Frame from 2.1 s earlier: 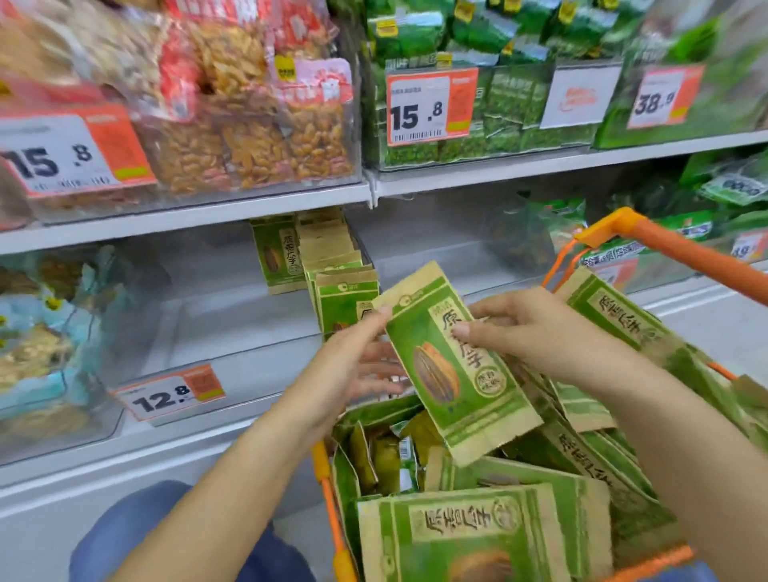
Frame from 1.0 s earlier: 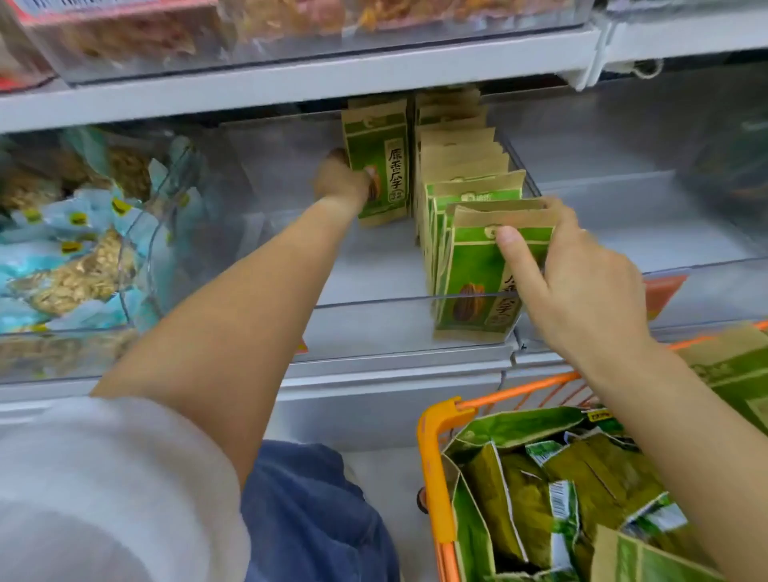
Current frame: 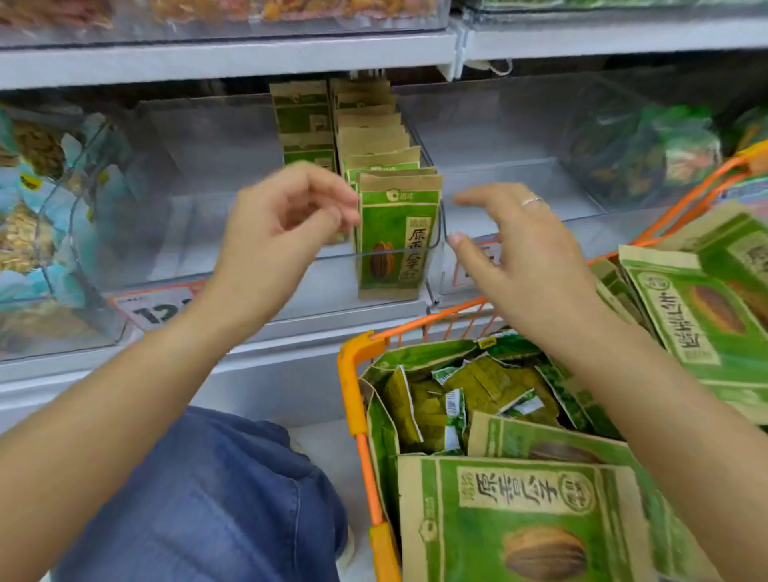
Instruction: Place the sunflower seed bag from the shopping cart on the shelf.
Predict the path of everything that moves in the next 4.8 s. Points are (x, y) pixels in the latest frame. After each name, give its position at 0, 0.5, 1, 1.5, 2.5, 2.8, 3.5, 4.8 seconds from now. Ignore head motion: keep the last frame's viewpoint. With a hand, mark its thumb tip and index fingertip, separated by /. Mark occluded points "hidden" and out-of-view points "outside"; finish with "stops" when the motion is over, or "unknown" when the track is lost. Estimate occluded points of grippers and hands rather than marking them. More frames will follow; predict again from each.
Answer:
green sunflower seed bag: (522, 523) (520, 495) (376, 279) (311, 214) (308, 147) (309, 147) (309, 146) (309, 140)
green sunflower seed bag: (694, 322) (694, 322) (694, 322) (694, 322) hidden hidden hidden (662, 310)
left hand: (341, 215)/(361, 200) (489, 434)/(474, 422) (339, 252)/(365, 257) (296, 199)/(297, 205) (313, 163)/(286, 141) (310, 164)/(278, 141) (298, 146)/(289, 140) (638, 333)/(637, 295)
right hand: (447, 230)/(449, 197) (507, 489)/(502, 465) (425, 211)/(419, 227) (448, 156)/(430, 174) (452, 157)/(432, 183) (453, 157)/(431, 186) (454, 157)/(432, 185) (634, 355)/(751, 266)

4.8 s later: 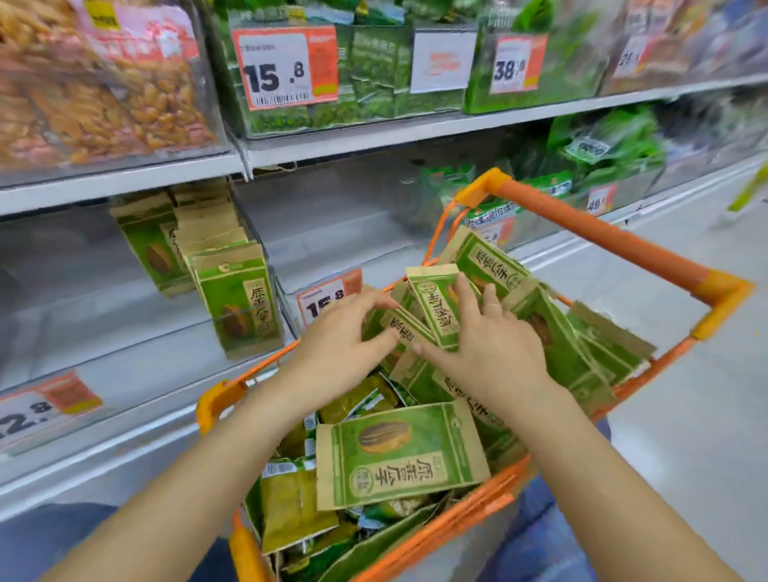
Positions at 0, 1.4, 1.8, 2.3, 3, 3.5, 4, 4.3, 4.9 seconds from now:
green sunflower seed bag: (439, 306) (152, 313) (129, 263) (155, 247) (149, 250) (157, 251) (146, 253) (148, 252) (135, 252)
left hand: (400, 325)/(401, 300) (129, 288)/(148, 311) (123, 254)/(123, 262) (158, 261)/(142, 256) (148, 262)/(144, 246) (150, 262)/(141, 240) (149, 276)/(141, 264) (145, 260)/(141, 256) (105, 252)/(77, 233)
right hand: (412, 340)/(462, 266) (218, 249)/(215, 260) (269, 232)/(270, 243) (272, 229)/(270, 267) (271, 229)/(270, 268) (272, 230)/(270, 266) (270, 231)/(269, 270) (272, 232)/(269, 270) (281, 225)/(272, 232)

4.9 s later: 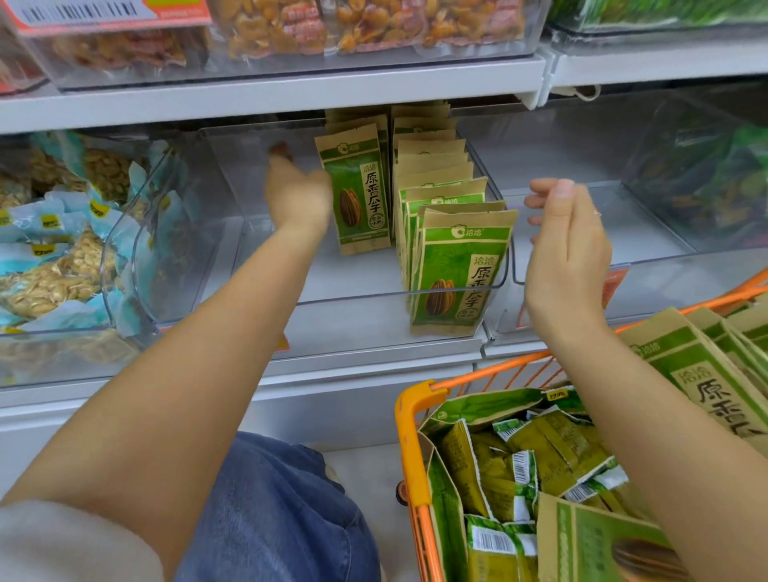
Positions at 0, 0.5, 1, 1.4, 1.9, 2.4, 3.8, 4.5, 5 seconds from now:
green sunflower seed bag: (610, 546) (650, 572) (578, 438) (434, 307) (343, 285) (351, 196) (363, 203) stops
left hand: (313, 176)/(290, 149) (530, 433)/(551, 429) (545, 370)/(545, 366) (389, 355)/(386, 314) (338, 283)/(357, 282) (345, 211)/(340, 204) (352, 223)/(338, 202) (357, 217)/(339, 194) (350, 225)/(355, 200)
right hand: (566, 186)/(524, 191) (603, 563)/(596, 492) (593, 399)/(582, 407) (565, 260)/(543, 239) (499, 207)/(496, 198) (487, 201)/(495, 176) stops

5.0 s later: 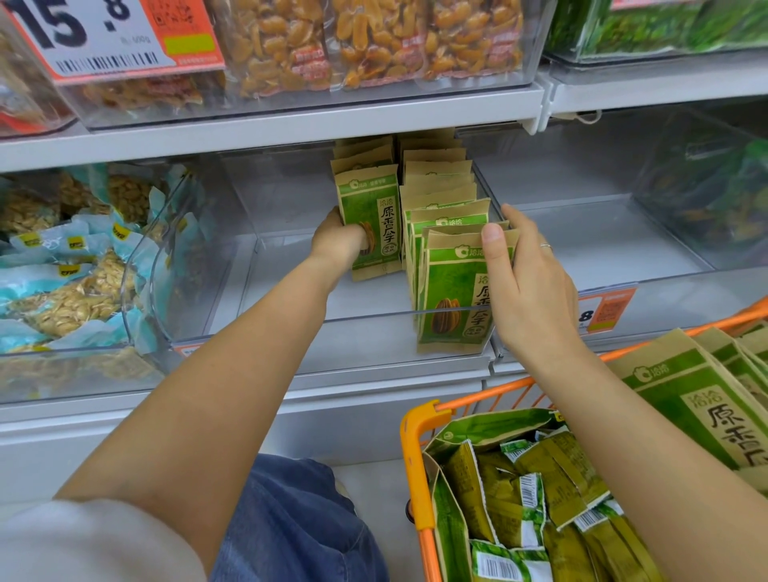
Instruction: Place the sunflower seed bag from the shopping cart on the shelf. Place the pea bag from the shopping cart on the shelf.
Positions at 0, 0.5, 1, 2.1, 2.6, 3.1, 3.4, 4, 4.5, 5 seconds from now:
small green pea bag: hidden hidden hidden (627, 463) (653, 237) (653, 239) (674, 243) (604, 188) (595, 192) (607, 191)
left hand: (359, 242)/(363, 218) (328, 197)/(310, 153) (504, 426)/(531, 426) (626, 487)/(637, 417) (562, 314)/(563, 270) (639, 266)/(595, 232) (693, 250)/(649, 232) (599, 191)/(591, 184) (597, 187)/(563, 188) (716, 183)/(729, 183)
right hand: (495, 224)/(503, 199) (513, 219)/(519, 189) (550, 540)/(536, 473) (609, 432)/(572, 424) (642, 238)/(642, 234) (651, 244)/(660, 212) (685, 246)/(690, 210) (731, 234)/(752, 268) (726, 230)/(757, 263) (719, 231)/(711, 243)

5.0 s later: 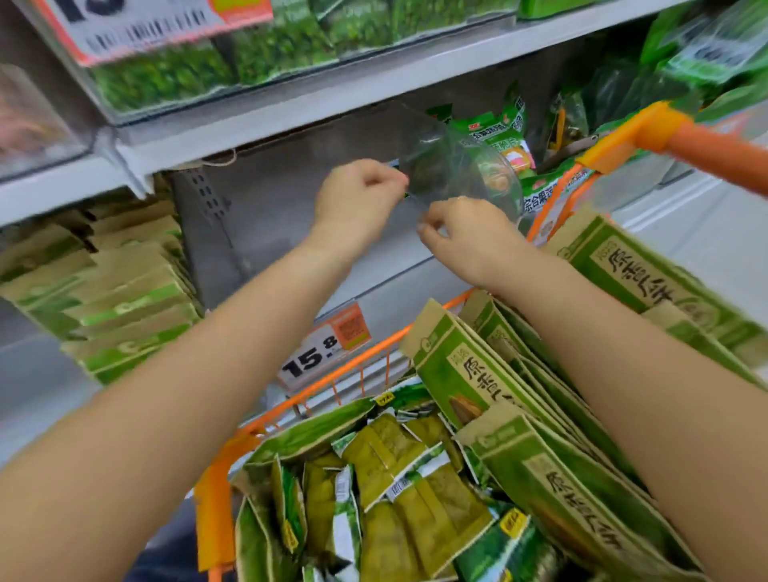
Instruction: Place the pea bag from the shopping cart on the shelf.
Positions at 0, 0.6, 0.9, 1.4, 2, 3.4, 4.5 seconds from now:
small green pea bag: hidden hidden (405, 504) (361, 375) (373, 197) (391, 183) (390, 176)
left hand: (397, 181)/(404, 179) outside/(434, 496) (395, 514)/(384, 516) (360, 379)/(364, 362) (381, 202)/(369, 200) (396, 196)/(376, 181) (392, 190)/(390, 184)
right hand: (421, 221)/(428, 229) (450, 566)/(402, 502) (403, 550)/(379, 445) (399, 334)/(394, 324) (410, 228)/(420, 241) (407, 229)/(438, 246) (420, 209)/(422, 219)

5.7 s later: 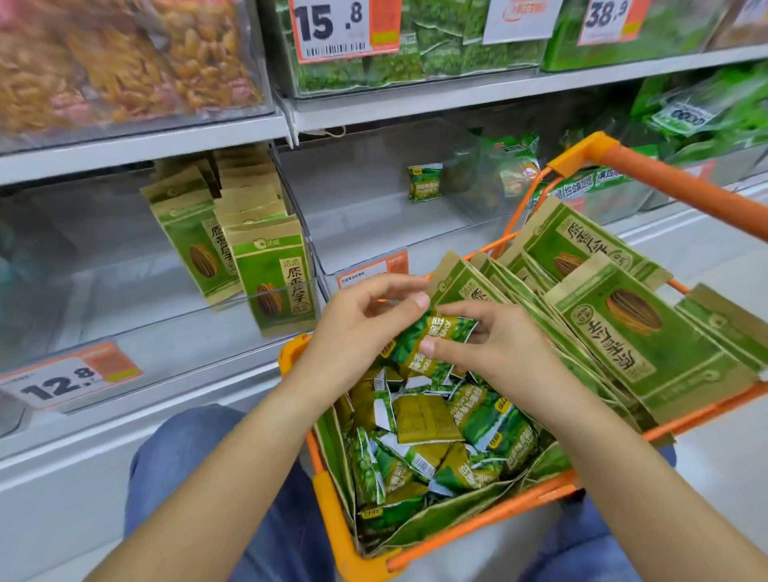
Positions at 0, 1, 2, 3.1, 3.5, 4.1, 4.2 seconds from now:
small green pea bag: (430, 343) (424, 192) (434, 186) (425, 188) stops
green sunflower seed bag: (466, 288) (466, 288) (466, 288) (395, 256) (194, 285) (204, 245) (208, 241)
left hand: (423, 295)/(436, 286) (422, 193)/(420, 200) (428, 185)/(409, 178) (369, 251)/(366, 227) (161, 251)/(168, 271) (197, 237)/(175, 243) (216, 259)/(177, 246)
right hand: (415, 339)/(423, 301) (465, 175)/(464, 196) (443, 205)/(447, 224) (392, 213)/(403, 235) (291, 248)/(297, 214) (294, 278)/(319, 226) (295, 279)/(320, 227)

